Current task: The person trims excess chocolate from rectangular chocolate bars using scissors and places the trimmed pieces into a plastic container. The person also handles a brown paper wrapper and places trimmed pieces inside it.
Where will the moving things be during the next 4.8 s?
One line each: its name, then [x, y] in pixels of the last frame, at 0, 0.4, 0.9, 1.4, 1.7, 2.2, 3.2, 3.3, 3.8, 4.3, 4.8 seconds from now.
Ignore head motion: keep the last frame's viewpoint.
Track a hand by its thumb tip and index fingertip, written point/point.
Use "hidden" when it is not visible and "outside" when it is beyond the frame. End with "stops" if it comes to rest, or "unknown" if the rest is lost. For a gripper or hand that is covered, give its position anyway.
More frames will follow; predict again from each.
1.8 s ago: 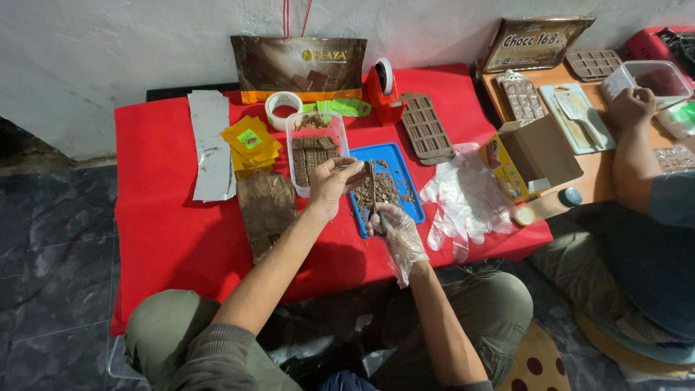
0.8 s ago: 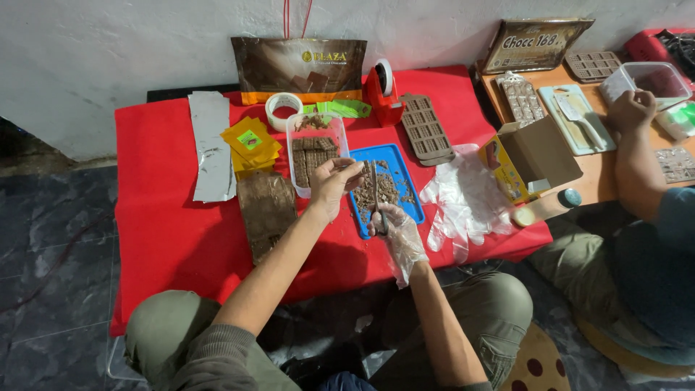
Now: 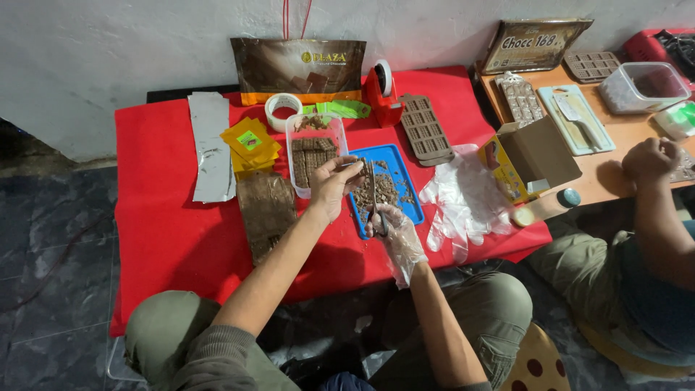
black-handled scissors: [376, 202] [375, 203] [374, 203] [375, 204] [380, 207] [382, 200] [368, 197] [368, 197] [350, 214] stops
small chocolate bar: [356, 168] [355, 168] [354, 169] [355, 169] [351, 168] [299, 169] [279, 182] [278, 182] [281, 181] [294, 177] hidden
left hand: [363, 163]/[355, 158] [363, 162]/[355, 158] [364, 164]/[355, 159] [365, 164]/[357, 160] [359, 162]/[352, 157] [308, 164]/[304, 154] [287, 177]/[283, 171] [288, 176]/[282, 171] [290, 178]/[284, 172] [295, 179]/[286, 172] [260, 160]/[261, 161]
right hand: [372, 215]/[373, 207] [372, 218]/[371, 207] [371, 220]/[372, 207] [369, 215]/[372, 206] [373, 215]/[378, 203] [387, 217]/[387, 206] [379, 218]/[384, 208] [377, 220]/[384, 209] [342, 190]/[345, 183] [300, 182]/[299, 167] [303, 159]/[307, 145]

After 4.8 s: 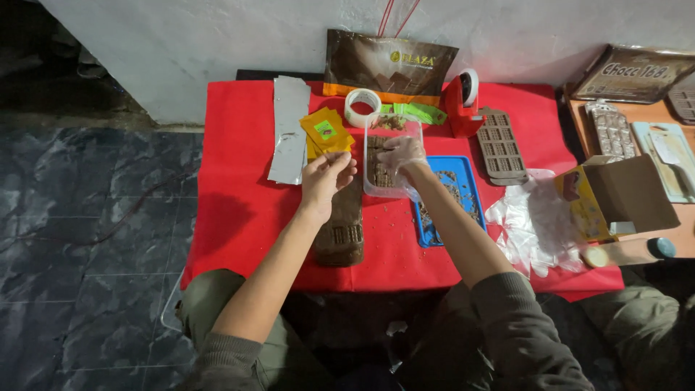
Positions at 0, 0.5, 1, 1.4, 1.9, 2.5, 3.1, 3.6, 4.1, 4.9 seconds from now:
left hand: [351, 153]/[348, 154] [344, 149]/[342, 151] [332, 148]/[331, 151] [324, 209]/[304, 198] [323, 238]/[309, 226] [324, 234]/[310, 216] [329, 241]/[311, 214] [329, 242]/[312, 216] [331, 244]/[317, 218] [322, 224]/[322, 219]
right hand: [378, 157]/[384, 143] [373, 154]/[380, 146] [374, 156]/[373, 148] [378, 175]/[374, 168] [356, 234]/[360, 219] [360, 234]/[363, 216] [350, 233]/[350, 218] [340, 236]/[339, 220] stops

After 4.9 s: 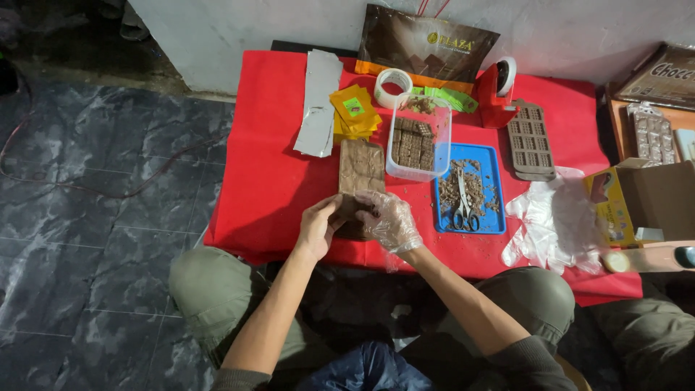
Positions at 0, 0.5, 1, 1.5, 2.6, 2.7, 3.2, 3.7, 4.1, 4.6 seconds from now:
right hand: [357, 214]/[358, 195] [358, 215]/[356, 194] [356, 216]/[360, 191] [355, 218]/[360, 189] [347, 207]/[355, 187] stops

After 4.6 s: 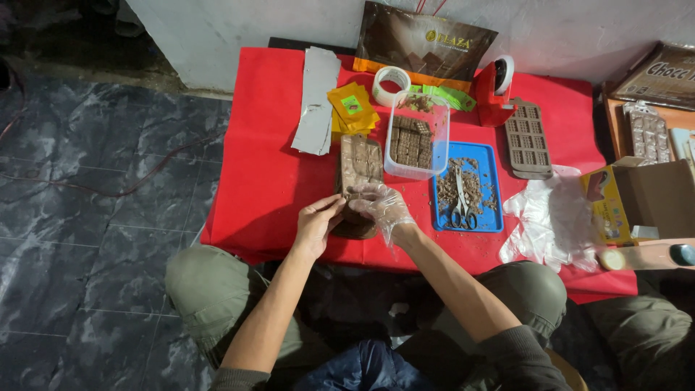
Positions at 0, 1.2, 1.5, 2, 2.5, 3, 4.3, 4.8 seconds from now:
black-handled scissors: [460, 201] [460, 201] [460, 201] [460, 201] [463, 196] [474, 195] [456, 217] [455, 217]
small chocolate bar: [355, 197] [419, 197] [454, 194] [464, 191] [438, 179] [436, 179] [440, 180] [441, 182]
left hand: [347, 200]/[342, 196] [359, 200]/[345, 190] [429, 194]/[426, 199] [463, 193]/[461, 183] [443, 184]/[438, 168] [446, 178]/[439, 171] stops
right hand: [343, 205]/[351, 187] [414, 196]/[421, 184] [447, 198]/[462, 183] [476, 203]/[476, 189] [457, 215]/[465, 207] [466, 217]/[469, 199] [449, 232]/[455, 219] [450, 235]/[454, 220]

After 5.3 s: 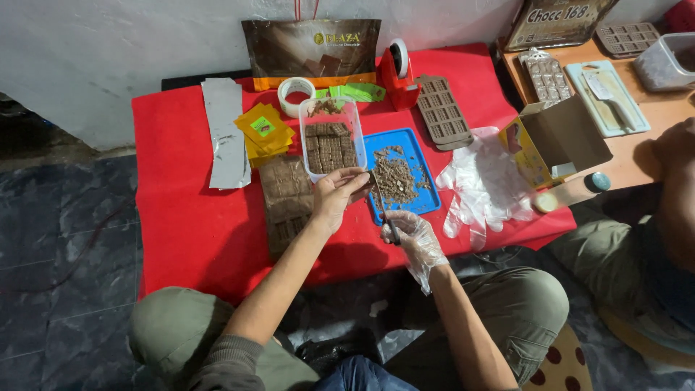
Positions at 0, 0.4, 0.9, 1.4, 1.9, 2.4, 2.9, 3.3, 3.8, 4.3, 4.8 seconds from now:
black-handled scissors: [383, 213] [385, 212] [392, 211] [399, 199] stops
small chocolate bar: [363, 180] [364, 180] [371, 177] [375, 165] stops
left hand: [370, 175]/[362, 170] [372, 174]/[364, 170] [381, 171]/[372, 166] [382, 160]/[378, 155] stops
right hand: [381, 230]/[382, 216] [383, 229]/[385, 215] [390, 225]/[392, 211] [395, 209]/[396, 203] stops

